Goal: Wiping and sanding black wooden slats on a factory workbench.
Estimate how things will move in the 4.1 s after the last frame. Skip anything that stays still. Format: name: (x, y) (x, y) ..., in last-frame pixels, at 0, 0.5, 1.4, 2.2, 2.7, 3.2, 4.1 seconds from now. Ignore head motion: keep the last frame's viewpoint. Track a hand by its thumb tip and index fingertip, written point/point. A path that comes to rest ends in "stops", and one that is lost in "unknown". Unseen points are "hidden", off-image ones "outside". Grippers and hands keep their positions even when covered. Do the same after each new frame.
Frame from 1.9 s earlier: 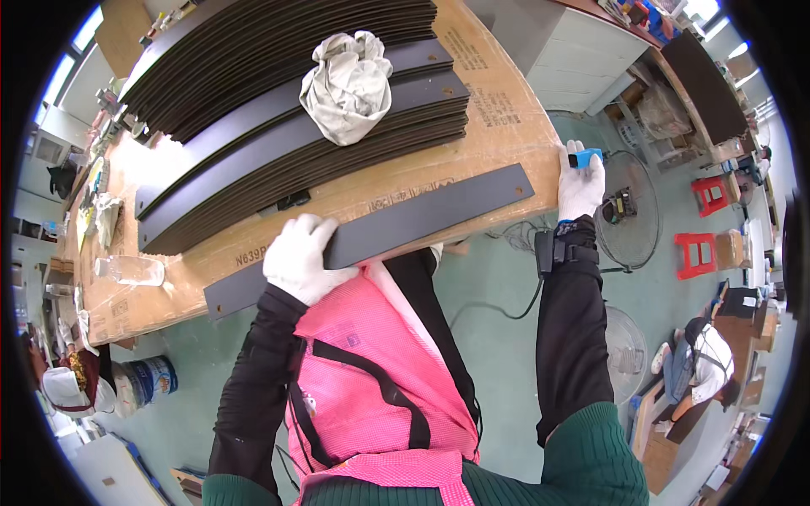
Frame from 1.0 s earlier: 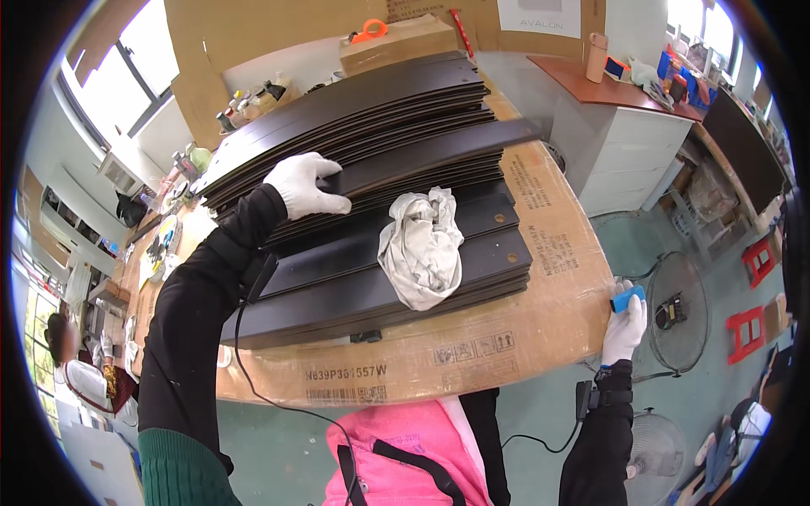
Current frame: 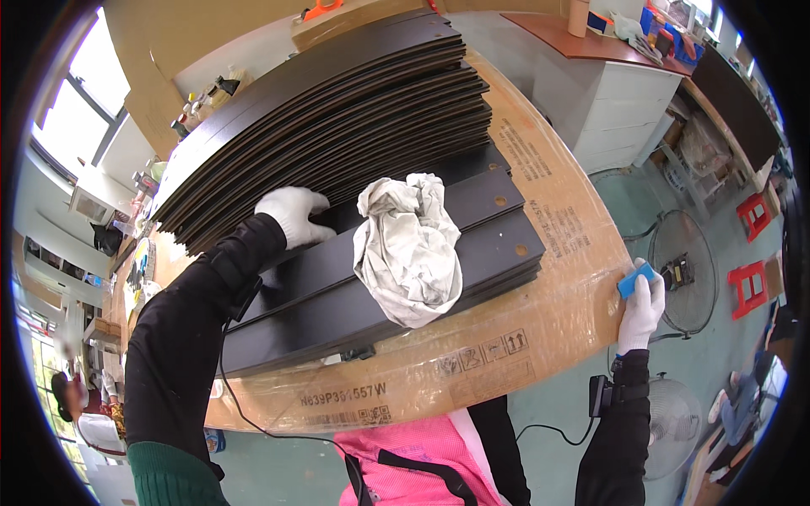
black wooden slat: (354, 306) (336, 302) (373, 385) (442, 386) (459, 384) (461, 378) (454, 376)
white rag: (408, 250) (408, 250) (497, 291) (560, 334) (633, 316) (525, 362) (582, 335)
blue sanding block: (635, 281) (633, 273) hidden (553, 264) stops
left hand: (331, 235)/(322, 203) (298, 297)/(289, 245) (356, 391)/(333, 336) (433, 398)/(425, 359) (428, 403)/(419, 359) (423, 398)/(416, 355) (443, 394)/(434, 351)
right hand: (640, 278)/(641, 264) (637, 263)/(637, 255) (471, 360)/(494, 299) (556, 314)/(575, 311) (639, 292)/(647, 293) (529, 350)/(545, 343) (557, 314)/(568, 310)

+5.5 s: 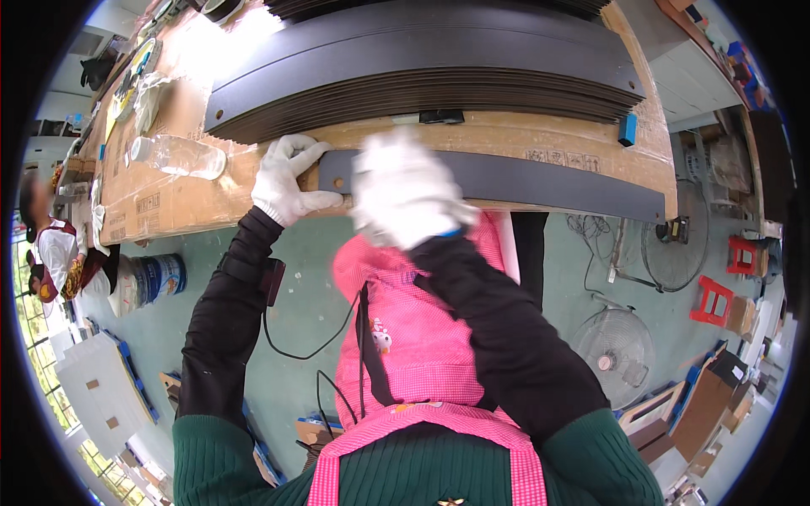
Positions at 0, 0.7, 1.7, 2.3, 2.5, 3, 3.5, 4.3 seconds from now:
black wooden slat: (513, 180) (493, 183) (494, 183) (501, 182) (500, 185) (501, 185) (497, 187) (479, 187)
white rag: (399, 196) (470, 196) (378, 203) (406, 206) (509, 204) (672, 213) (658, 192) (649, 263)
left hand: (331, 195)/(325, 146) (337, 215)/(330, 160) (333, 205)/(325, 151) (326, 207)/(327, 154) (314, 215)/(315, 159) (322, 212)/(322, 156) (327, 216)/(330, 157) (476, 199)/(470, 172)
right hand: (370, 181)/(380, 163) (448, 162)/(461, 155) (327, 192)/(338, 183) (352, 191)/(357, 180) (479, 186)/(481, 175) (676, 186)/(684, 186) (663, 140)/(674, 146) (687, 239)/(683, 236)

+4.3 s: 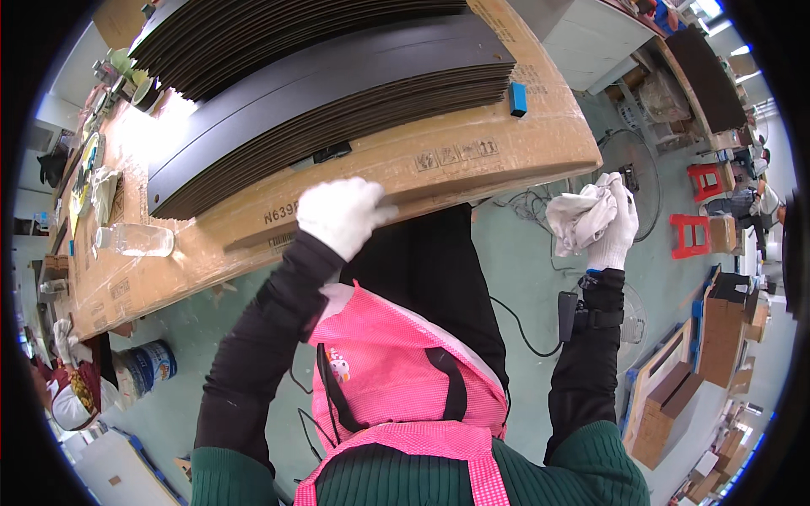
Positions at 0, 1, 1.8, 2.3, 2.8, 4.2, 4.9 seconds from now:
black wooden slat: (386, 205) (411, 192) (391, 197) (397, 192) (379, 195) stops
white rag: (582, 218) (587, 171) (439, 199) (337, 224) (370, 221) (326, 245) (406, 206)
left hand: (386, 216)/(375, 194) (383, 227)/(371, 174) (346, 232)/(327, 175) (260, 260)/(244, 215) (258, 268)/(237, 218) (261, 261)/(242, 216) (252, 272)/(235, 222)
right hand: (613, 180)/(608, 179) (584, 140)/(592, 142) (398, 174)/(407, 169) (294, 218)/(295, 211) (348, 211)/(349, 203) (302, 258)/(297, 250) (392, 204)/(392, 191)

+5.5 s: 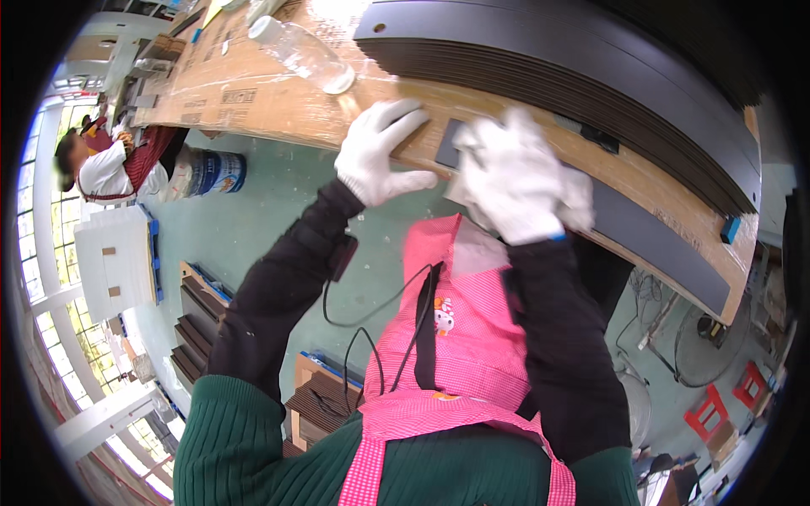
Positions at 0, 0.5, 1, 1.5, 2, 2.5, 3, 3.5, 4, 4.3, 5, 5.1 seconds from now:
white rag: (516, 180) (514, 177) (543, 179) (551, 187) (552, 186) (519, 172) (495, 164) (495, 173) (501, 164) (496, 170) (485, 179) (490, 170)
clear plastic bottle with white cap: (304, 56) (282, 57) (334, 112) (388, 134) (338, 104) (271, 74) (284, 68) (279, 72) (292, 65) (286, 67) stops
left hand: (421, 170)/(408, 114) (321, 49)/(284, 45) (340, 133)/(327, 96) (368, 143)/(383, 110) (343, 117)/(340, 79) (326, 78)/(295, 63) (346, 78)/(301, 73) stops
right hand: (474, 152)/(475, 144) (460, 174)/(464, 173) (499, 168)/(499, 153) (513, 173)/(518, 151) (518, 178)/(515, 158) (476, 175)/(472, 161) (463, 169)/(452, 153) (461, 176)/(457, 163) (464, 170)/(459, 155) (459, 174)/(458, 164) (450, 175)/(449, 167) (449, 173)/(450, 164)

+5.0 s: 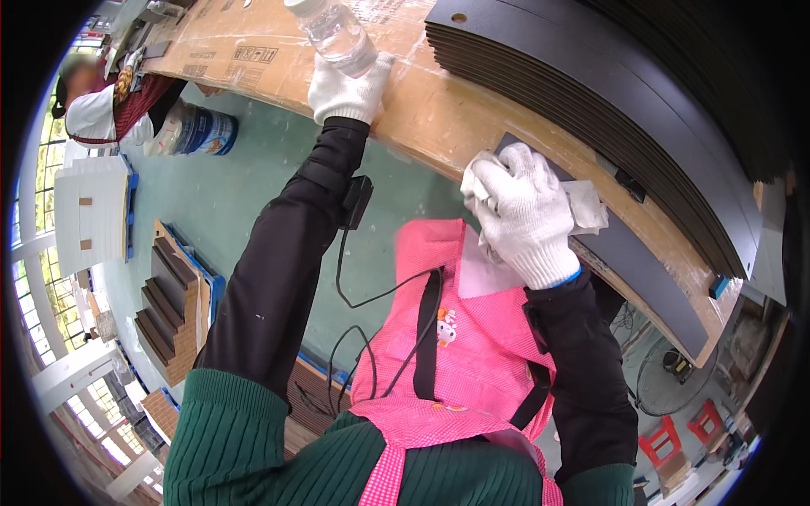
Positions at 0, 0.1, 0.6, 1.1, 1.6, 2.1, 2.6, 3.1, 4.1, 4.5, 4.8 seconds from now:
white rag: (525, 202) (532, 194) (533, 195) (533, 204) (679, 336) (680, 344) (682, 339) (683, 340) (673, 340) (658, 331) (664, 333)
clear plastic bottle with white cap: (333, 33) (333, 32) (334, 29) (328, 19) (264, 33) (702, 227) (694, 306) (686, 290) (714, 252) stops
right hand: (489, 190)/(492, 182) (489, 187)/(493, 178) (489, 181)/(490, 166) (485, 201)/(488, 184) (695, 320)/(701, 313) (689, 331)/(696, 322) (691, 330)/(699, 325) (693, 329)/(700, 322) (671, 317)/(675, 309) stops

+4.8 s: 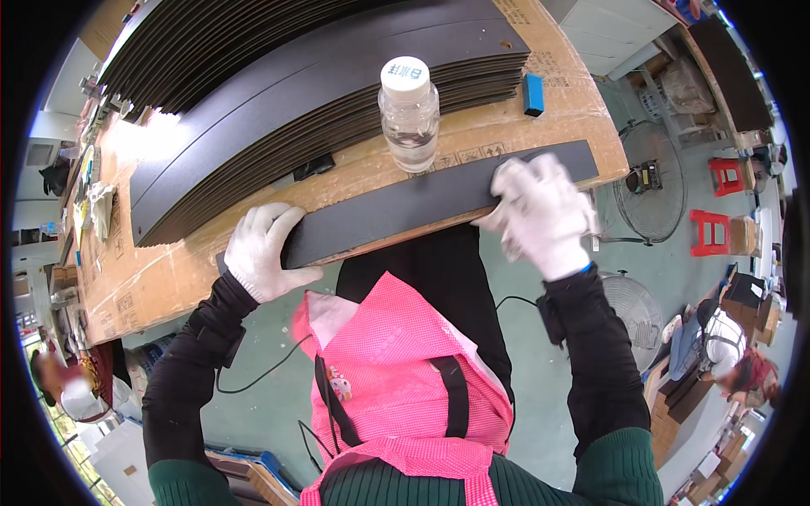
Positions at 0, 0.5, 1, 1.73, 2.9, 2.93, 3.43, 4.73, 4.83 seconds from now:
black wooden slat: (408, 205) (407, 201) (424, 194) (414, 197) (415, 193) (415, 193) (414, 193) (403, 197) (401, 198)
white rag: (532, 206) (530, 193) (586, 182) (580, 202) (586, 203) (587, 202) (601, 205) (466, 221) (499, 208)
right hand: (526, 191)/(515, 180) (529, 172)/(523, 160) (566, 163)/(568, 147) (569, 180)/(570, 168) (574, 194)/(586, 169) (576, 193)/(589, 169) (596, 191)/(601, 175) (440, 212)/(437, 189) (487, 195)/(482, 171)

